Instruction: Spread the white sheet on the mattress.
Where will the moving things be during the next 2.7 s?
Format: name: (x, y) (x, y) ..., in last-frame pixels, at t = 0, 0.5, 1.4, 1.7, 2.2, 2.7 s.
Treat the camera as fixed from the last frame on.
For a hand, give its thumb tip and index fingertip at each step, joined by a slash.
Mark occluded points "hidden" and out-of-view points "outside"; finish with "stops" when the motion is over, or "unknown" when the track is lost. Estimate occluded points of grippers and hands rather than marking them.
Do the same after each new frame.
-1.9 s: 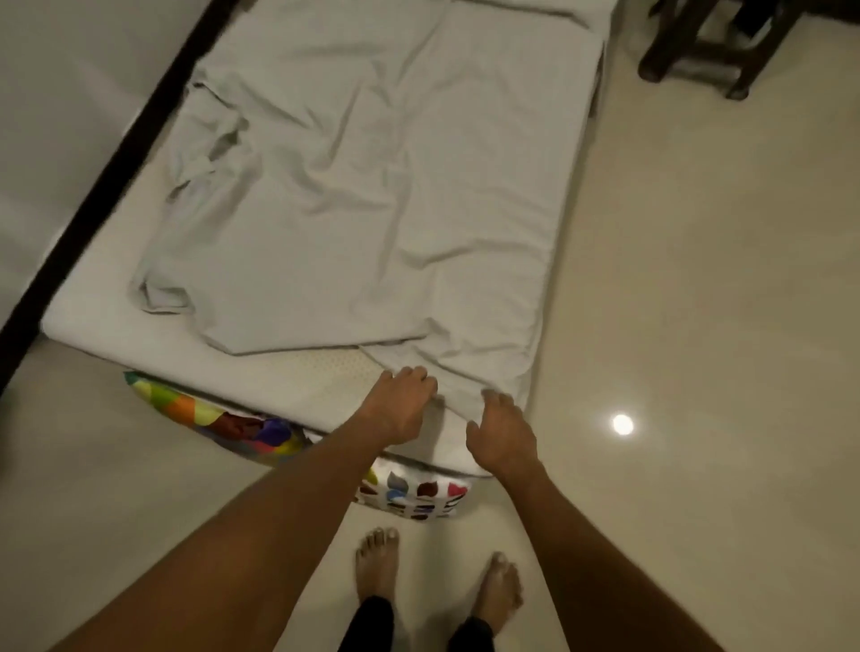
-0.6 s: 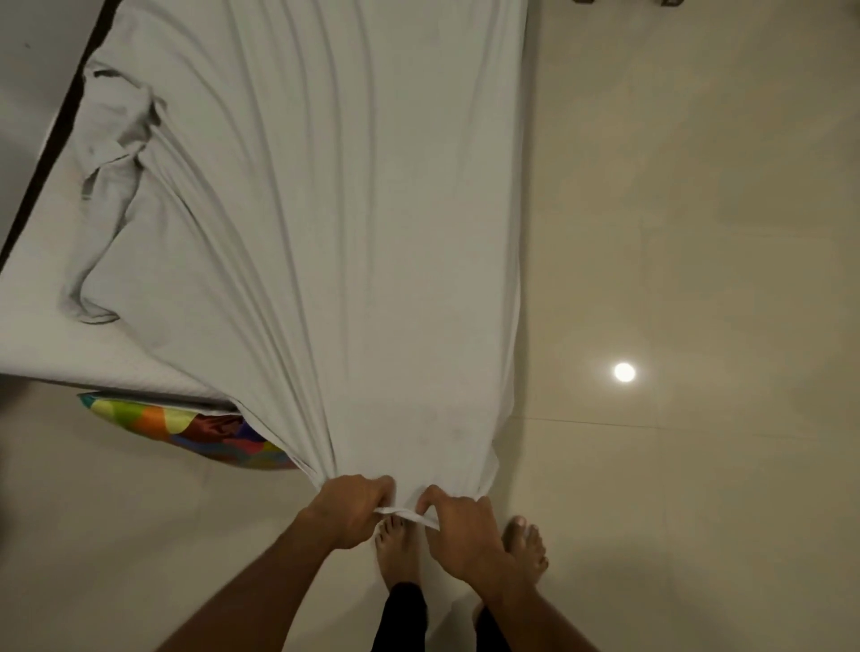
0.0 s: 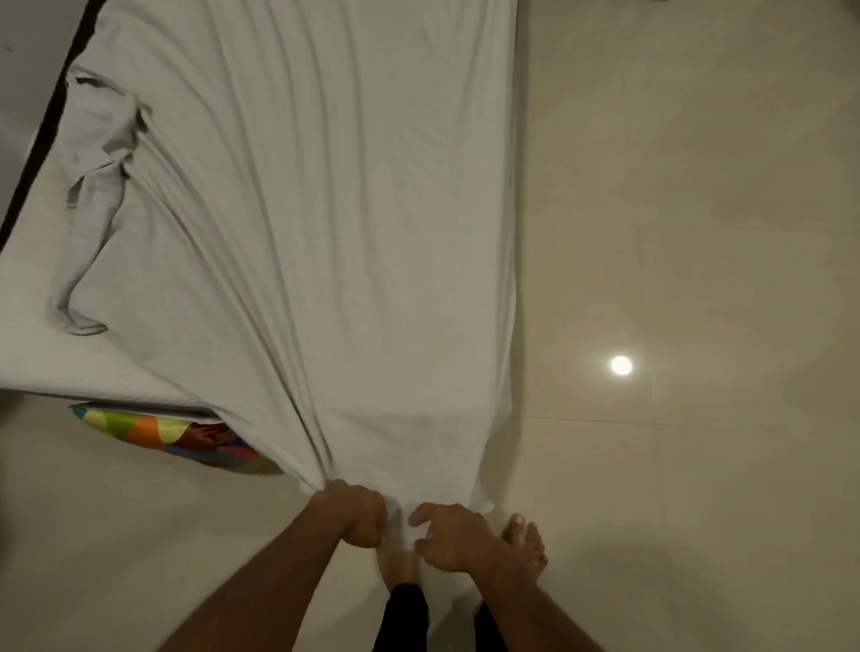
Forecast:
white bed sheet: (329, 195) (318, 203) (324, 214) (329, 209) (333, 232) (330, 250)
left hand: (383, 539)/(379, 530) (419, 425)/(423, 434) (422, 432)/(423, 446) (438, 439)/(442, 440) (460, 432)/(484, 437) (432, 423)/(447, 419)
right hand: (415, 540)/(411, 519) (481, 417)/(489, 418) (476, 456)/(485, 464) (506, 426)/(498, 428) (504, 364)/(506, 381) (503, 373)/(503, 379)

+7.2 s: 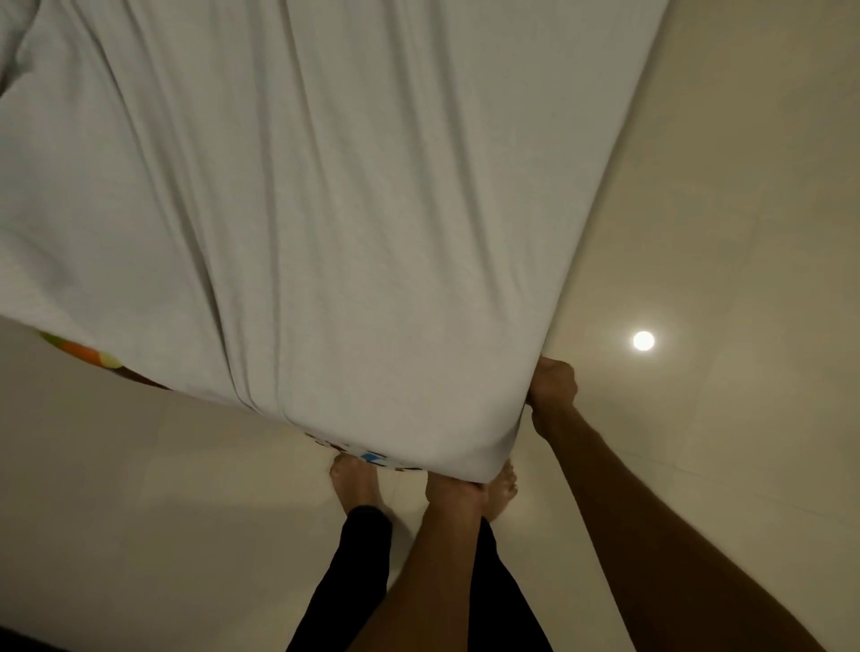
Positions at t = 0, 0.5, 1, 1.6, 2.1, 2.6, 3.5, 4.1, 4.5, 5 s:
white bed sheet: hidden (320, 164) (314, 87) outside outside outside outside (384, 33) (284, 1) (239, 33)

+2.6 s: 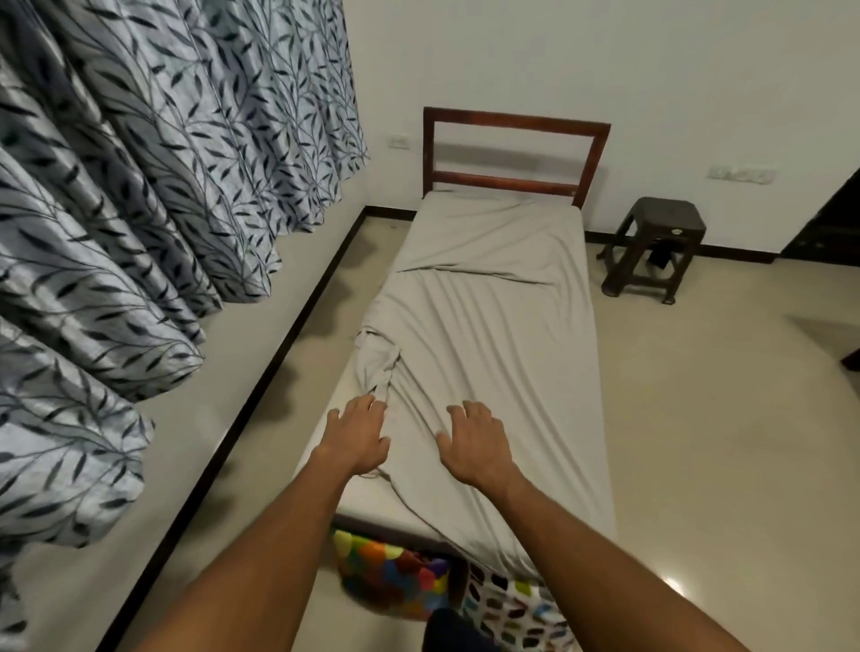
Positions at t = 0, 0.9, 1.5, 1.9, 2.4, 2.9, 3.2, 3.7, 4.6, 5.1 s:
white bed sheet: (486, 350) (486, 350) (494, 387) (465, 382) (457, 394) (456, 393) (460, 393) (459, 389) (474, 401) (464, 408)
left hand: (388, 435)/(384, 405) (337, 389)/(354, 372) (363, 427)/(373, 419) (315, 459)/(316, 456) (285, 516)/(280, 519) (279, 483)/(267, 494) (301, 485)/(290, 486) (287, 508)/(282, 500) (371, 507)/(366, 500) (367, 523)/(363, 522)
right hand: (440, 432)/(454, 413) (367, 396)/(388, 396) (356, 446)/(366, 440) (326, 472)/(330, 465) (291, 523)/(300, 524) (311, 520)/(314, 509) (334, 517)/(332, 506) (335, 516)/(339, 515) (431, 514)/(421, 536) (424, 550)/(418, 563)

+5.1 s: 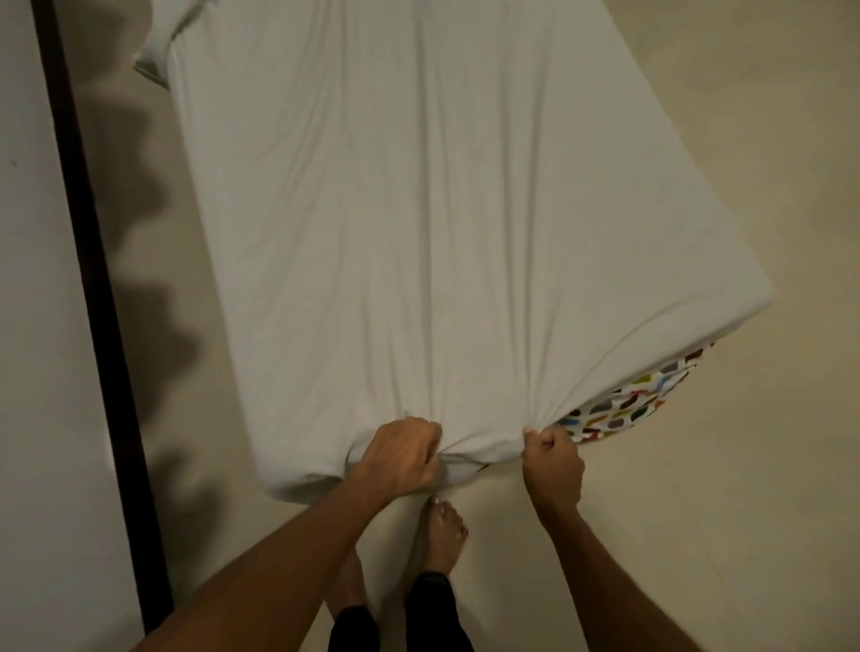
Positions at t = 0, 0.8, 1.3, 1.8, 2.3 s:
white bed sheet: (443, 202) (448, 217) (453, 225) (452, 253) (429, 252)
left hand: (430, 453)/(423, 455) (519, 423)/(510, 427) (398, 479)/(405, 486) (259, 458)/(277, 466) (229, 460)/(247, 468)
right hand: (532, 432)/(538, 455) (652, 384)/(646, 397) (507, 435)/(498, 439) (431, 438)/(425, 447) (424, 440)/(422, 443)

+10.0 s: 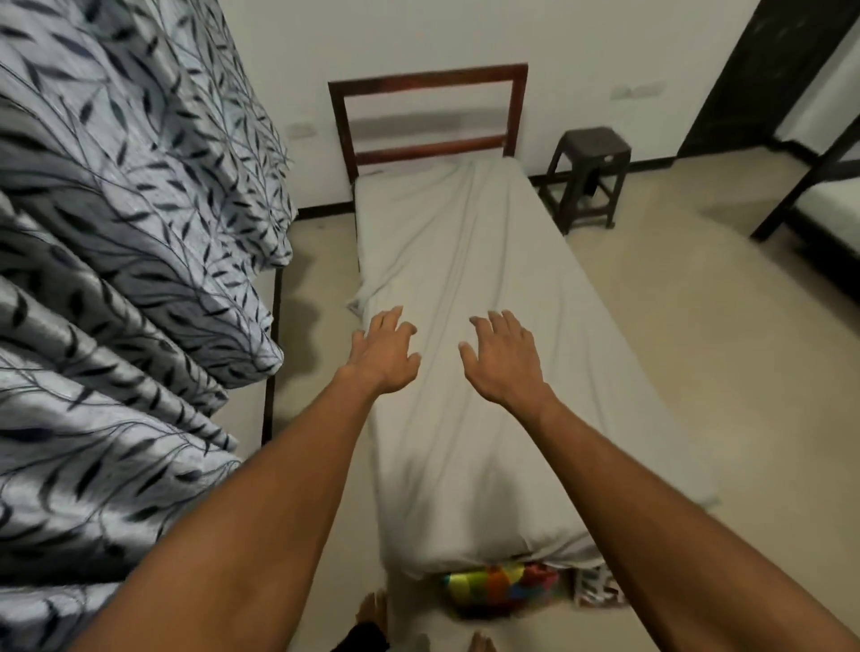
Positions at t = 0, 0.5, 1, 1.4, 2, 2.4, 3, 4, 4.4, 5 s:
white bed sheet: (497, 336) (497, 336) (497, 336) (497, 336) (497, 336) (497, 336) (497, 336) (412, 180) (413, 176) (410, 191)
left hand: (417, 353)/(410, 327) (374, 288)/(373, 268) (333, 224)/(337, 211) (353, 193)/(357, 184) (346, 139)/(349, 136) (336, 118)/(340, 119) (362, 106)/(366, 106) (368, 170)/(365, 170) (352, 164)/(350, 168) (338, 176)/(334, 177)
right hand: (464, 341)/(477, 318) (403, 284)/(425, 268) (346, 221)/(367, 214) (365, 186)/(383, 183) (363, 132)/(378, 131) (356, 110)/(371, 111) (376, 104)/(390, 108) (367, 175)/(373, 180) (352, 170)/(351, 172) (338, 173)/(336, 176)

